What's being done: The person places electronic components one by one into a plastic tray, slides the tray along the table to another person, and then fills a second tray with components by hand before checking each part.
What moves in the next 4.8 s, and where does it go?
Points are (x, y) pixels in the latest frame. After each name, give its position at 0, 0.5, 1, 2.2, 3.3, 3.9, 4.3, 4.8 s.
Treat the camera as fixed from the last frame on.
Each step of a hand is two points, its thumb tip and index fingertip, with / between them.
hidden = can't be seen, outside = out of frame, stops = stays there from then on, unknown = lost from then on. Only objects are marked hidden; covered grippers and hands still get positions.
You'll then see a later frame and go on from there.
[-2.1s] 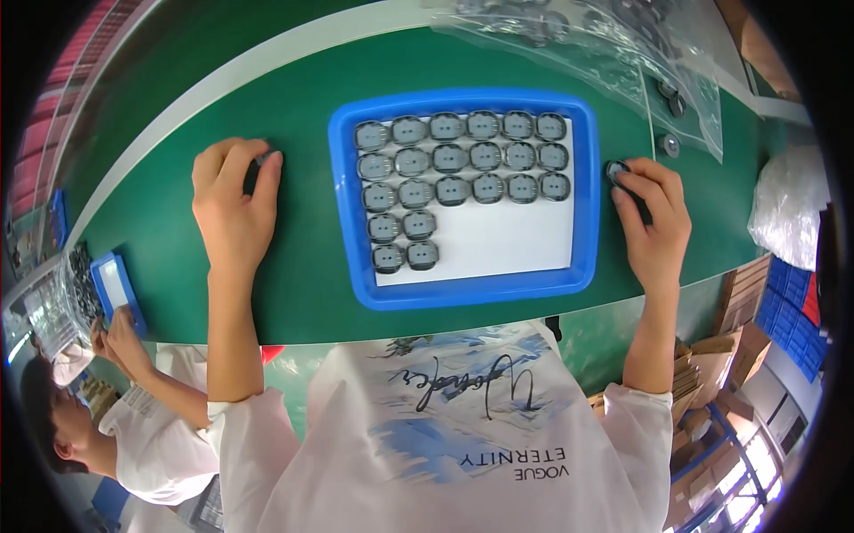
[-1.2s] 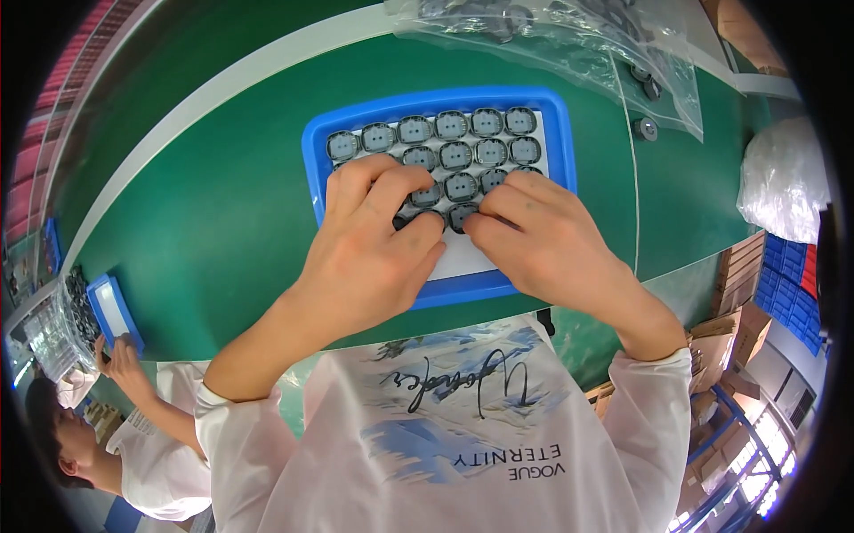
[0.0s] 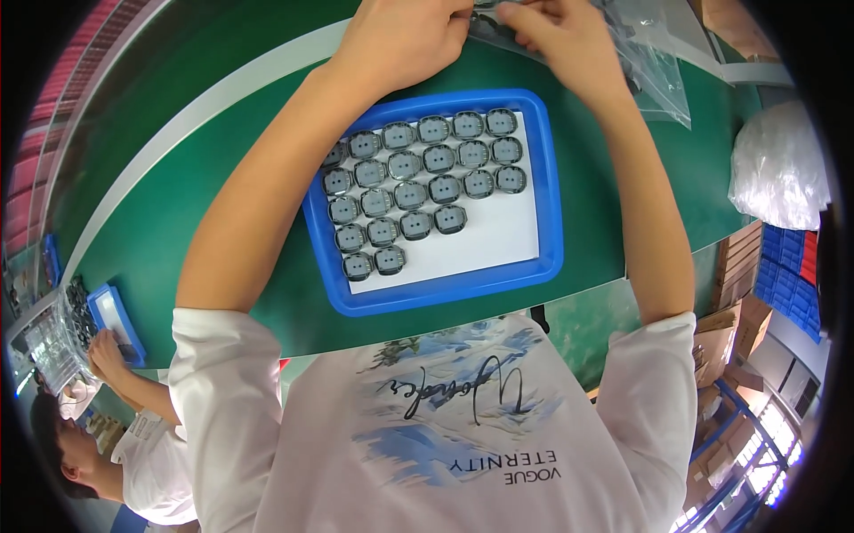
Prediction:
gray electronic component: hidden (252, 138) (239, 209) (427, 251) (416, 253) stops
gray electronic component: (507, 13) (583, 183) (590, 186) (458, 246) (449, 248) stops
gray electronic component: hidden hidden hidden hidden (267, 110) (240, 176) (480, 231) (475, 213)
gray electronic component: hidden hidden hidden hidden (619, 166) (618, 165) (512, 222) (512, 207)
left hand: (461, 18)/(457, 10) (256, 137)/(244, 132) (237, 221)/(227, 204) (417, 267)/(414, 253) (289, 111)/(273, 92) (233, 191)/(230, 177) (468, 262)/(478, 245) (477, 217)/(481, 207)
right hand: (505, 22)/(516, 10) (577, 185)/(574, 166) (580, 202)/(586, 187) (481, 262)/(470, 251) (625, 178)/(633, 161) (622, 179)/(620, 164) (538, 250)/(532, 239) (546, 189)/(538, 168)

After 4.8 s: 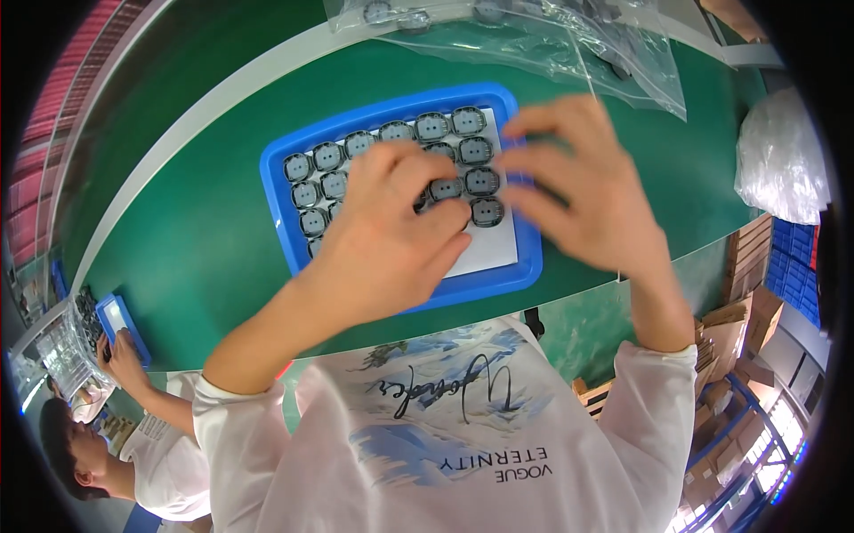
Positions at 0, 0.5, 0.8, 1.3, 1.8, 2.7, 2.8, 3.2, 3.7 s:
gray electronic component: hidden hidden hidden (294, 95) (231, 199) (466, 245) stops
gray electronic component: hidden (507, 12) (566, 95) (566, 150) (565, 148) (494, 235) stops
left hand: (445, 229)/(447, 219) (437, 29)/(435, 20) (425, 27)/(409, 25) (273, 114)/(268, 99) (225, 225)/(213, 215) (454, 265)/(461, 250) (457, 263)/(462, 248) (449, 259)/(454, 245) (422, 266)/(431, 244)
right hand: (517, 194)/(506, 173) (509, 21)/outside (563, 114)/(562, 82) (565, 170)/(569, 151) (567, 172)/(567, 158) (526, 261)/(520, 245) (525, 262)/(519, 243) (518, 257)/(511, 242) (531, 205)/(534, 161)

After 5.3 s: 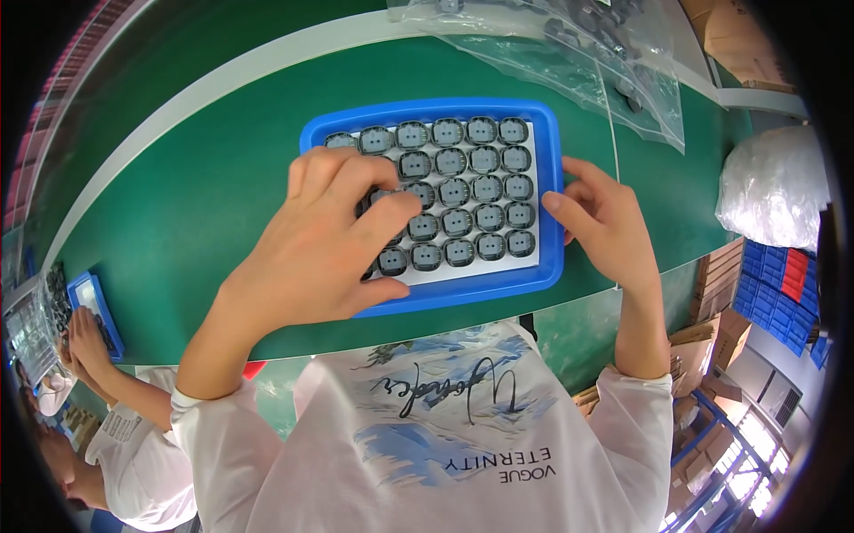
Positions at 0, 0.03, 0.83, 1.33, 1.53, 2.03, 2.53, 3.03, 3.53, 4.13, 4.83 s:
blue plastic tray: (434, 203) (434, 202) (434, 201) (298, 26) outside outside (109, 72) stops
blue plastic tray: (93, 313) (93, 313) (93, 313) (93, 313) (93, 313) (93, 313) (50, 315) (53, 314) (67, 318) (115, 253) (398, 184)
left hand: (385, 285)/(409, 213) (381, 287)/(404, 214) (450, 434)/(448, 408) (568, 338)/(568, 321) (593, 335)/(598, 323) (405, 425)/(411, 409) (50, 338)/(46, 344) (47, 336)/(43, 340) (100, 317)/(90, 317) (207, 519)/(199, 493) (254, 275)/(245, 267)
right hand: (545, 198)/(548, 168) (545, 199)/(549, 168) (542, 187)/(543, 177) outside outside unknown

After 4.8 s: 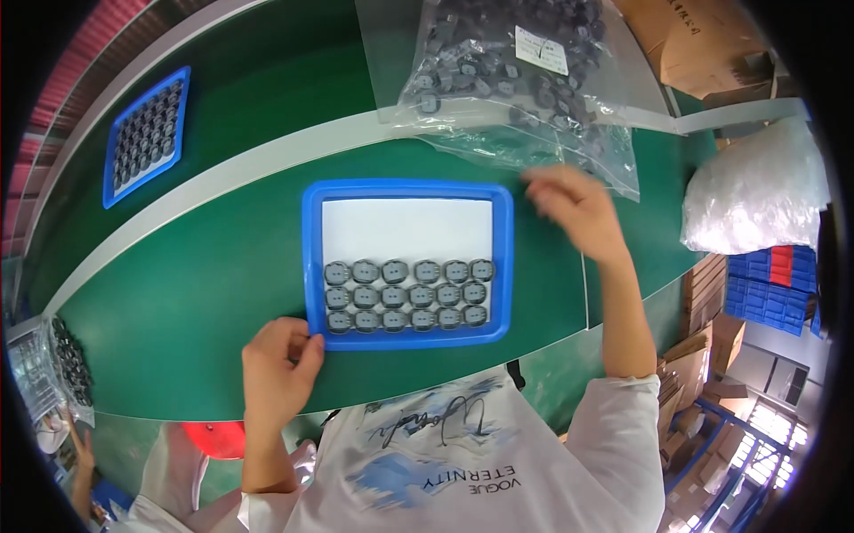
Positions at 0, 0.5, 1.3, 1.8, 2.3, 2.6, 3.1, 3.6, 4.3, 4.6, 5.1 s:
blue plastic tray: (407, 264) (445, 273) stops
gray electronic component: hidden hidden hidden hidden hidden hidden hidden hidden hidden (539, 131) (305, 225)
gray electronic component: hidden hidden hidden hidden (591, 200) (591, 200) (591, 200) (601, 198) (596, 229) (597, 248) (585, 242)
gray electronic component: (427, 272) (427, 272) (427, 272) (427, 272) (476, 275) (470, 278) (467, 279) stops
gray electronic component: (456, 270) (456, 270) (456, 270) (456, 270) (494, 274) stops
left hand: (314, 338)/(308, 332) (380, 308)/(370, 282) (425, 295)/(434, 265) (458, 298)/(469, 265) (466, 301)/(483, 263) (467, 304)/(481, 267) (494, 299)/(514, 262) (532, 145)/(518, 133) (536, 133)/(527, 120) (537, 132)/(535, 115) (310, 229)/(308, 213)
right hand: (537, 196)/(524, 175) (562, 117)/(581, 89) (573, 177)/(575, 151) (546, 248)/(545, 220) (524, 269)/(514, 257) (529, 268)/(528, 253) (534, 264)/(535, 249) (595, 199)/(598, 180) (600, 238)/(595, 224) (597, 248)/(600, 239) (587, 256)/(589, 250)

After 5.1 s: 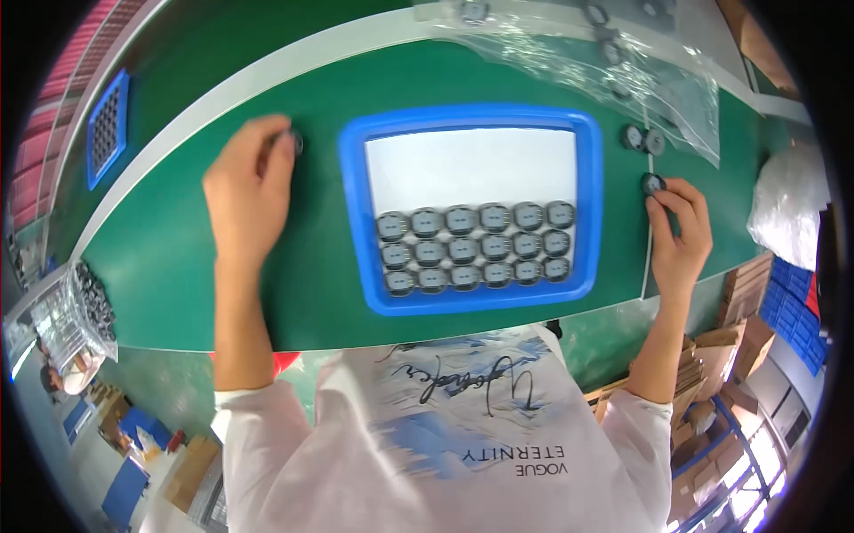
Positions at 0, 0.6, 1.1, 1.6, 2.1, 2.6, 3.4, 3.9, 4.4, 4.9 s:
gray electronic component: (292, 141) (284, 177) (390, 193) stops
gray electronic component: (653, 184) (404, 181) (426, 189) (432, 190) (432, 190) (432, 191) (434, 193) (431, 192) stops
gray electronic component: (654, 141) (654, 141) (654, 141) (654, 141) (645, 138) (665, 160) (467, 182) (464, 189) stops
gray electronic component: (632, 137) (632, 137) (632, 137) (632, 137) (632, 137) (632, 137) (632, 137) (625, 132) (484, 135) (405, 163)
left hand: (287, 140)/(285, 122) (271, 201)/(266, 190) (369, 216)/(370, 205) (381, 211)/(397, 171) (401, 193)/(408, 167) (417, 202)/(431, 174) (415, 197)/(429, 179) (444, 186)/(461, 168) (330, 145)/(345, 115) (362, 186)/(383, 156)
right hand: (655, 202)/(660, 194) (418, 197)/(406, 182) (435, 198)/(430, 179) (472, 164)/(469, 136) (653, 146)/(657, 135) (665, 171)/(665, 149) (481, 198)/(481, 189) (625, 118)/(631, 111) (489, 163)/(472, 141) (576, 108)/(575, 89)

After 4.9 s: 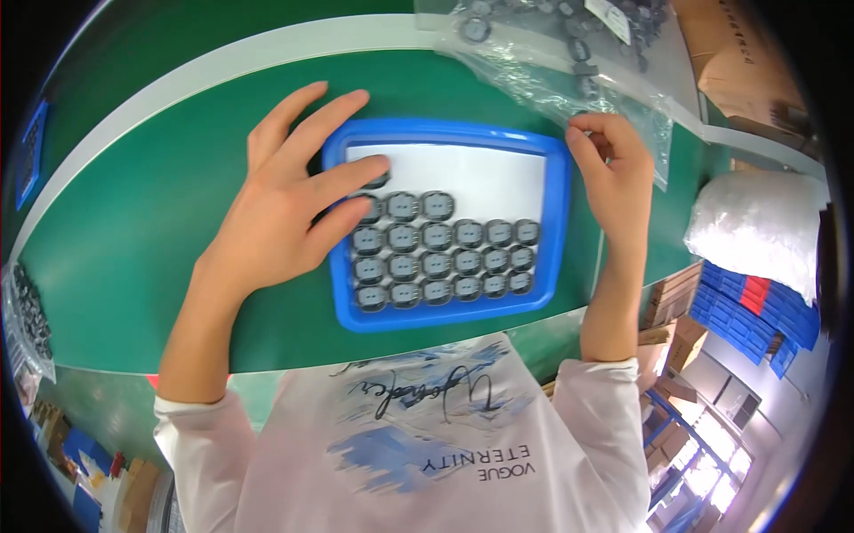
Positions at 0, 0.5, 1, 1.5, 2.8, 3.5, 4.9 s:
gray electronic component: (375, 173) (368, 178) (358, 181) (369, 171) hidden hidden hidden
gray electronic component: (584, 123) (597, 120) (394, 168) (407, 160) hidden hidden hidden
handful of gray components: hidden hidden hidden hidden hidden (535, 11) (639, 135)
left hand: (342, 202)/(370, 171) (342, 209)/(371, 170) (336, 224)/(359, 185) (347, 212)/(375, 172) (334, 328)/(342, 294) (312, 322)/(307, 297) (623, 144)/(629, 91)
right hand: (565, 142)/(567, 122) (587, 123)/(600, 104) (406, 174)/(410, 145) (427, 179)/(425, 163) (490, 54)/(497, 10) (519, 2)/outside (647, 118)/(636, 102)

